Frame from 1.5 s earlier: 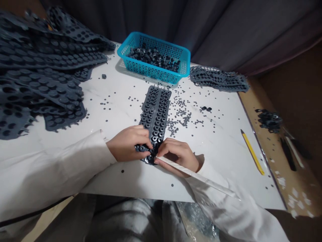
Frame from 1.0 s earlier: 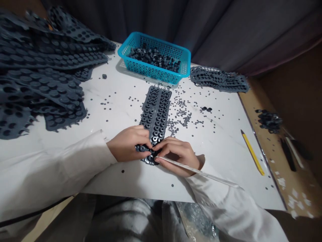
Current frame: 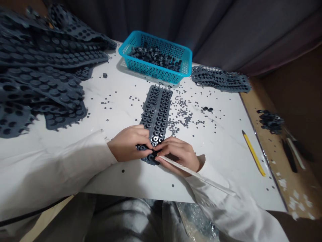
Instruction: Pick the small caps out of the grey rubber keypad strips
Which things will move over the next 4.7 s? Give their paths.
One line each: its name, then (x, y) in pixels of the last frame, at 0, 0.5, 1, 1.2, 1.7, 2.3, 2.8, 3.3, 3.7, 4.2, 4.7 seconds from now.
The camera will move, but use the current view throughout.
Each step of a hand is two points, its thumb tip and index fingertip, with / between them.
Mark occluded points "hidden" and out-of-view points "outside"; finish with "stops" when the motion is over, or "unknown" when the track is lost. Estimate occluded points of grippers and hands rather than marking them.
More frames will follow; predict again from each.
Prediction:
long thin white tool: (198, 175) (200, 176) (199, 174) (199, 173) (199, 177) (197, 182) (205, 168) (205, 166) (199, 173) (202, 169) (199, 171)

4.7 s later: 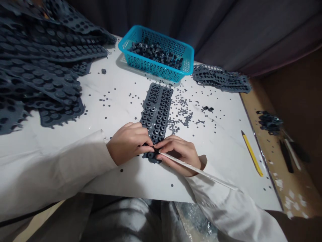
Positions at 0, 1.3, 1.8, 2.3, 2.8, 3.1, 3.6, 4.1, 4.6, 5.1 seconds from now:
long thin white tool: (200, 171) (208, 165) (204, 165) (202, 167) (198, 170) (197, 174) (206, 167) (203, 168) (204, 166) (203, 163)
right hand: (157, 157)/(160, 156) (163, 150)/(167, 150) (158, 157)/(161, 155) (157, 157)/(160, 155) (156, 159)/(158, 156) (156, 158)/(157, 157) (160, 154)/(162, 153) (157, 158)/(160, 157) (158, 155)/(161, 154) (159, 153)/(162, 152)

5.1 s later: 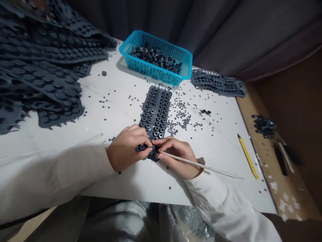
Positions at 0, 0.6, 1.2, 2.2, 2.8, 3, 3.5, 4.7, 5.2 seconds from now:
long thin white tool: (200, 165) (202, 156) (205, 162) (204, 164) (201, 166) (200, 165) (199, 167) (202, 160) (200, 160)

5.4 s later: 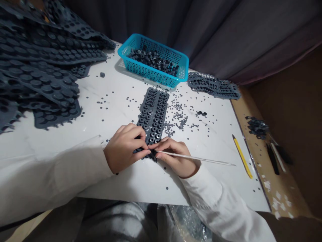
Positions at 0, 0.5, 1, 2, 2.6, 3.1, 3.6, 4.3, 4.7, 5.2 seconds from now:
grey rubber keypad strip: (152, 122) (152, 122) (152, 121) (150, 124) (150, 126) (151, 126) (149, 131) stops
long thin white tool: (196, 159) (197, 163) (200, 169) (211, 145) (206, 151) (162, 179) (166, 172) (216, 155) (207, 113) (186, 111)
left hand: (148, 145)/(145, 151) (148, 145)/(145, 151) (149, 146)/(146, 151) (140, 139)/(143, 136) (139, 138)/(143, 121) (140, 140)/(144, 125) (140, 137)/(143, 126) (136, 119)/(138, 117) (149, 94)/(147, 93) (157, 86)/(151, 90)
right hand: (155, 155)/(157, 154) (154, 156)/(155, 155) (157, 152)/(157, 153) (175, 130)/(180, 133) (177, 134)/(173, 133) (151, 165)/(155, 170) (153, 167)/(165, 171) (194, 134)/(174, 122) (188, 92)/(179, 93) (171, 96)/(180, 98)

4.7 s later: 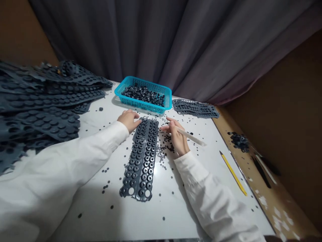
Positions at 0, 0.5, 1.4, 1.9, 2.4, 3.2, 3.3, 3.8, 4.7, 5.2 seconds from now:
long thin white tool: (190, 136) (173, 135) (177, 138) (178, 138) (177, 139) (179, 139) (185, 141) (178, 139) (175, 146) (174, 151)
left hand: (141, 121)/(140, 120) (147, 117)/(142, 119) (147, 124)/(142, 110) (151, 131)/(147, 111) (152, 132)/(153, 125) (150, 131)/(151, 127) (149, 131)/(151, 128) (150, 131)/(150, 126) (152, 132)/(150, 129) (151, 133)/(150, 130)
right hand: (172, 121)/(166, 120) (159, 124)/(167, 124) (159, 126)/(166, 126) (159, 125)/(167, 126) (158, 125)/(167, 126) (166, 122)/(172, 123) (173, 120)/(173, 120) (158, 131)/(157, 127) (155, 136)/(155, 137) (154, 138)/(154, 139)

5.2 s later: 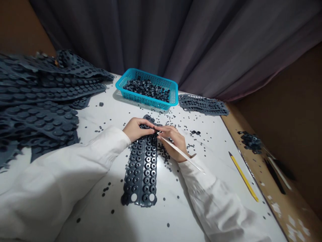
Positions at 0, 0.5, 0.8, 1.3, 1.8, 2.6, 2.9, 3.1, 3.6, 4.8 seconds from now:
long thin white tool: (181, 153) (182, 151) (186, 144) (184, 145) (186, 145) (185, 140) (186, 139) (185, 140) (184, 144) (185, 144)
right hand: (159, 137)/(159, 138) (160, 136)/(161, 137) (163, 132)/(166, 133) (161, 135)/(163, 136) (161, 135)/(163, 136) (162, 132)/(165, 134) (163, 132)/(166, 134) (163, 132)/(166, 134) stops

